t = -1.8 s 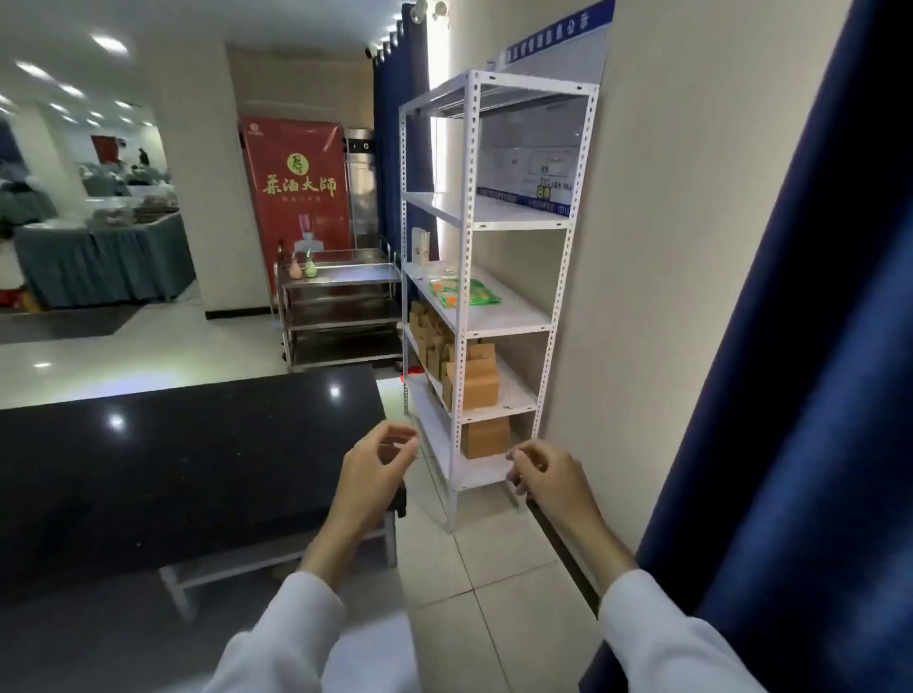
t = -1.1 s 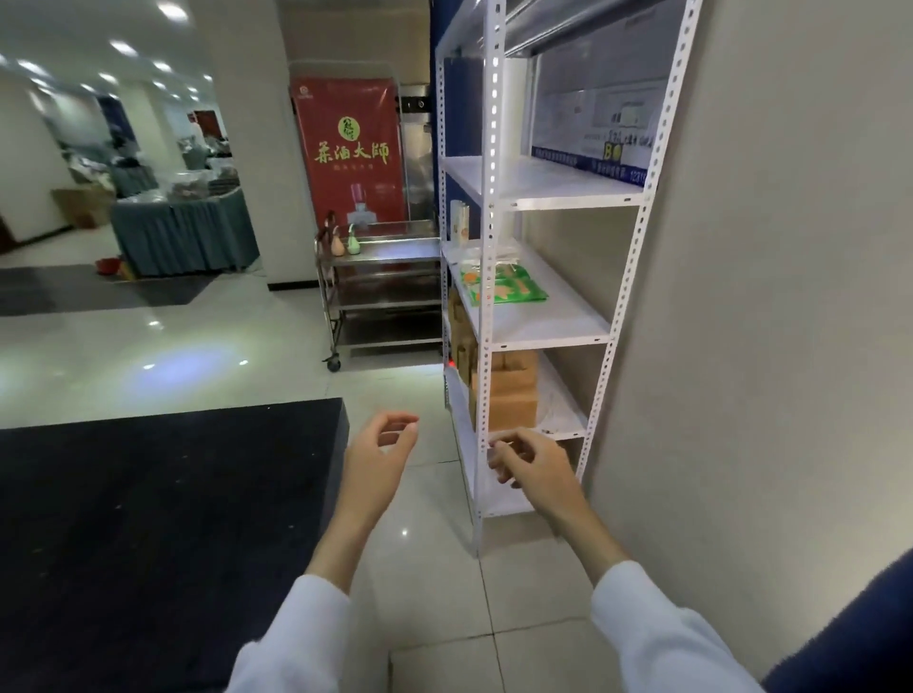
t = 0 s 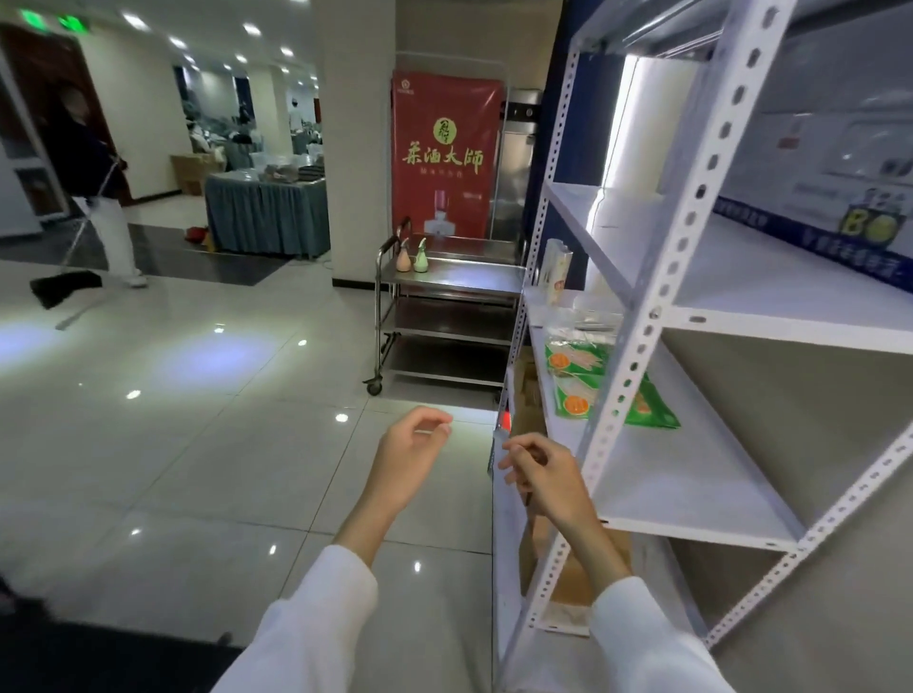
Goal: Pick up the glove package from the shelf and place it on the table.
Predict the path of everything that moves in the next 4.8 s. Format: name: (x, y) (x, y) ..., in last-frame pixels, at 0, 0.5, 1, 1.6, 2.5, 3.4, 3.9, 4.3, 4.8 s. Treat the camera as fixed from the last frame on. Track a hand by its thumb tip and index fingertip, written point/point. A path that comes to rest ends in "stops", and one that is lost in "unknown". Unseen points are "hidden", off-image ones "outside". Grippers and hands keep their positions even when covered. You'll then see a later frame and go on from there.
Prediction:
green disposable glove package: (613, 402) (613, 402) (613, 402) (613, 402) (605, 407) (606, 412) (553, 390) (477, 397) (403, 462)
left hand: (445, 427)/(453, 422) (466, 349)/(472, 344) (525, 319)/(530, 316) (581, 326)/(585, 325) (610, 384)/(624, 379) (607, 390)/(619, 376) (550, 379)/(576, 359) (475, 384)/(502, 368) (409, 442)/(449, 439)
right hand: (515, 447)/(504, 450) (500, 355)/(491, 354) (551, 326)/(545, 323) (608, 340)/(603, 334) (624, 408)/(632, 420) (608, 407)/(629, 409) (554, 387)/(566, 379) (471, 399)/(482, 392) (387, 467)/(394, 462)

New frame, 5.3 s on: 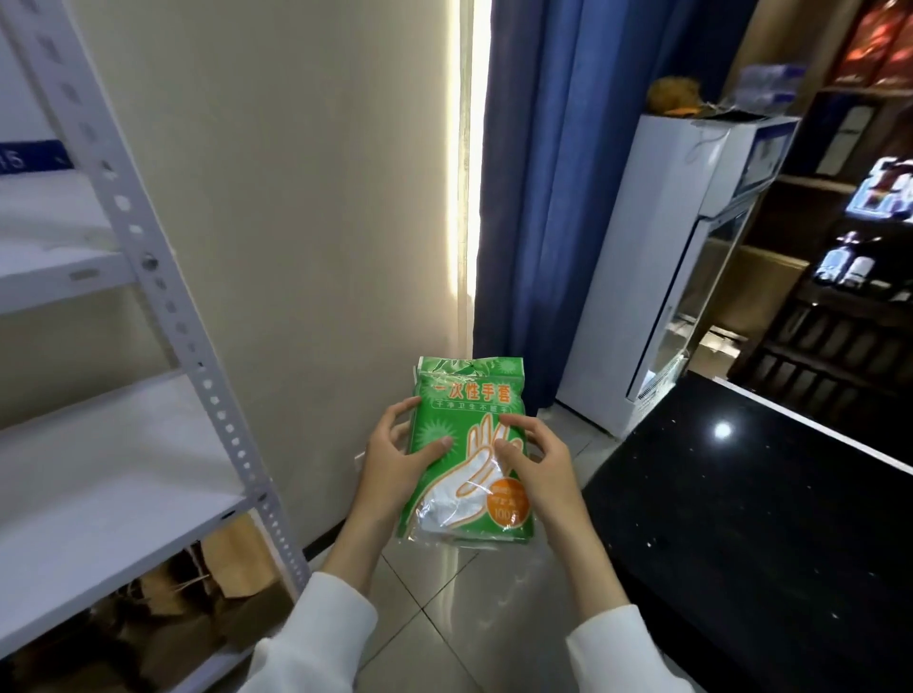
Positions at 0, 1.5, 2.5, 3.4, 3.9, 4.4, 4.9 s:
green disposable glove package: (469, 451) (634, 307) (771, 291) outside outside outside outside
left hand: (453, 441)/(424, 401) (626, 294)/(629, 278) (763, 279)/(774, 262) outside outside outside outside
right hand: (498, 440)/(499, 419) (650, 305)/(661, 296) (785, 291)/(796, 281) outside outside outside outside

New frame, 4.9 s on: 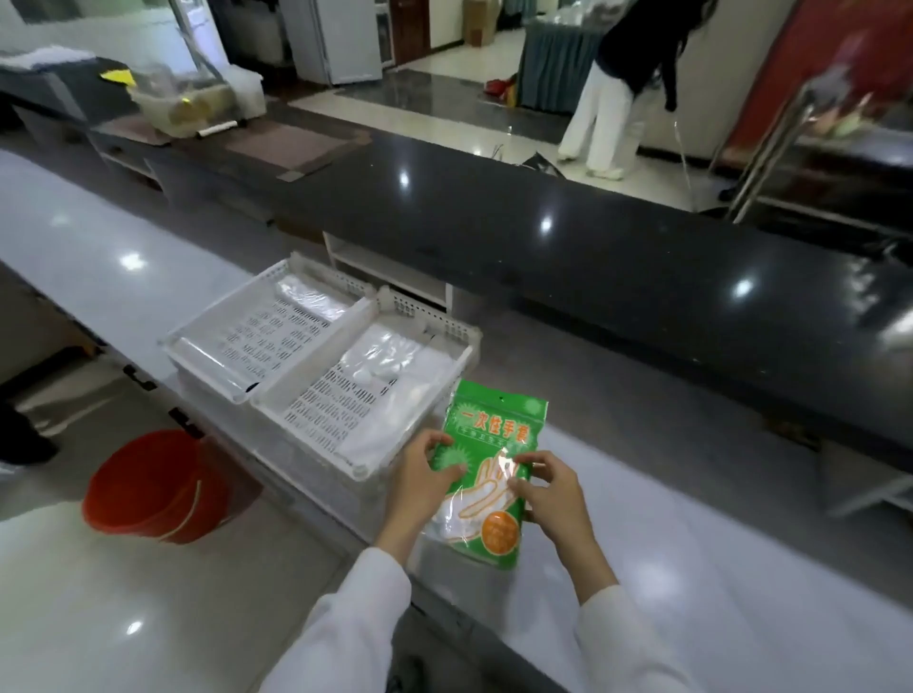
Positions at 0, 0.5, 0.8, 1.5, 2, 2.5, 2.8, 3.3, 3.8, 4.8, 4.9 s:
left hand: (464, 471)/(452, 447) (464, 457)/(466, 437) (461, 457)/(464, 436) (448, 466)/(454, 441) (582, 566)/(596, 564) outside outside outside outside outside outside
right hand: (514, 484)/(516, 464) (498, 476)/(502, 456) (494, 475)/(499, 456) (516, 496)/(519, 484) (698, 653)/(699, 635) outside outside unknown

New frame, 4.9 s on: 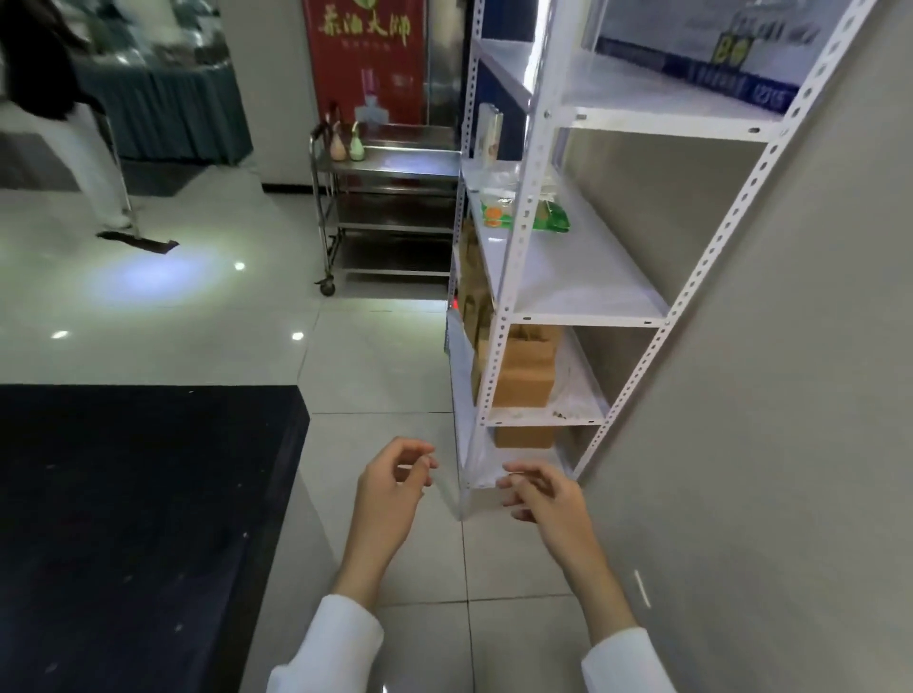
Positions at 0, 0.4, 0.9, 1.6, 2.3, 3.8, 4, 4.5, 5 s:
green disposable glove package with folded corner: (528, 216) (528, 216) (528, 216) (528, 216) (520, 220) (510, 223) (497, 237) (430, 279) (397, 321)
left hand: (423, 460)/(432, 454) (390, 338)/(395, 329) (381, 232)/(388, 224) (424, 178)/(429, 174) (505, 190)/(511, 187) (496, 202)/(514, 198) (482, 217)/(498, 210) (414, 253)/(434, 251) (390, 288)/(412, 283)
right hand: (517, 480)/(506, 471) (451, 348)/(442, 344) (424, 241)/(416, 237) (450, 177)/(445, 170) (531, 223)/(529, 213) (499, 201)/(513, 212) (486, 219)/(496, 224) (408, 266)/(416, 268) (368, 304)/(374, 315)

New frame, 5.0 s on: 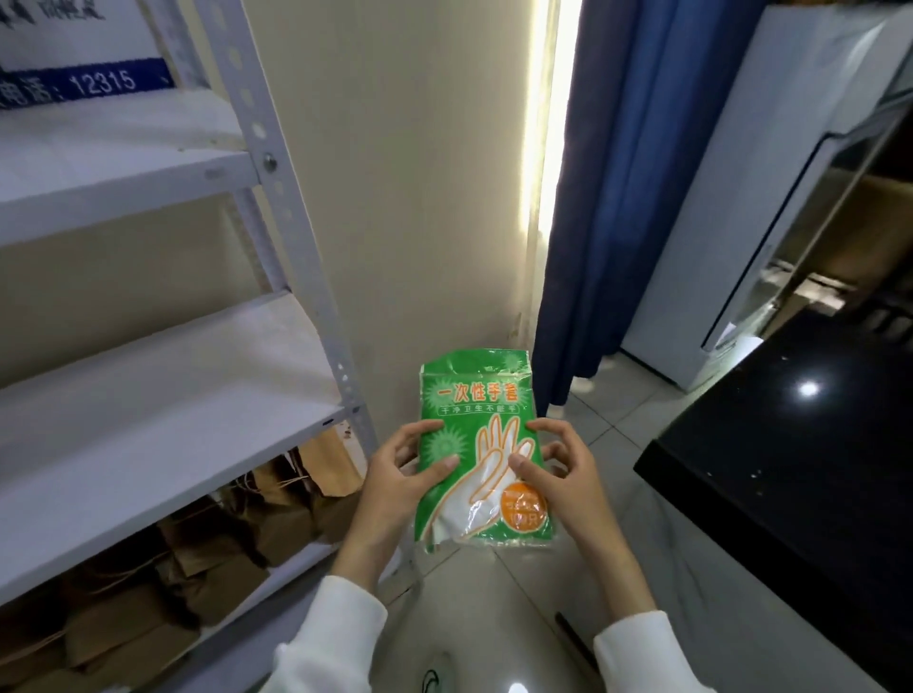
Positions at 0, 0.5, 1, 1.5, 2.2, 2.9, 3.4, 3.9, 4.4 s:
green disposable glove package with folded corner: (482, 449) (517, 329) (574, 259) (682, 228) (806, 209) outside outside outside outside
left hand: (457, 462)/(442, 428) (499, 335)/(488, 312) (558, 257)/(552, 244) (664, 230)/(666, 217) (799, 208)/(798, 202) outside outside outside outside
right hand: (511, 457)/(528, 427) (539, 334)/(555, 318) (600, 263)/(606, 254) (697, 235)/(713, 225) (814, 219)/(837, 214) outside outside outside outside

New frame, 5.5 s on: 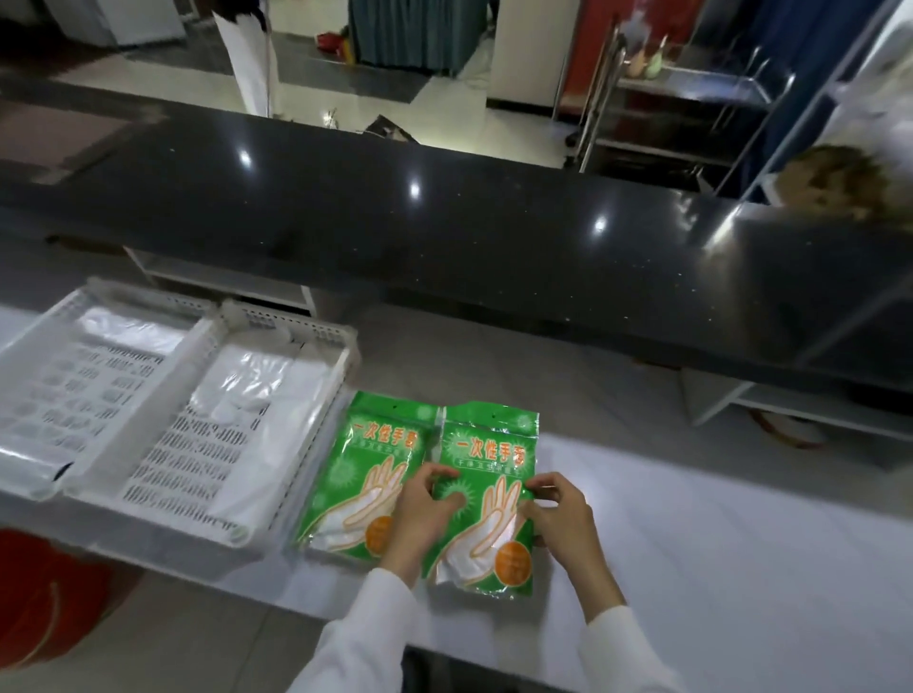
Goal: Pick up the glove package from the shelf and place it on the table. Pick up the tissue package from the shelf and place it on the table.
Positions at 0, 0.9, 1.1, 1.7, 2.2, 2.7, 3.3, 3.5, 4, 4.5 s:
green disposable glove package with folded corner: (485, 497) (466, 499) (464, 500) (462, 501) (462, 501) hidden hidden hidden hidden hidden
left hand: (464, 495)/(460, 472) (441, 508)/(444, 475) (445, 512)/(444, 473) (467, 509)/(477, 491) (681, 616)/(706, 622) outside outside outside outside outside
right hand: (524, 505)/(526, 490) (499, 513)/(500, 492) (498, 515)/(501, 493) (543, 525)/(537, 513) (790, 670)/(782, 650) outside outside outside outside outside

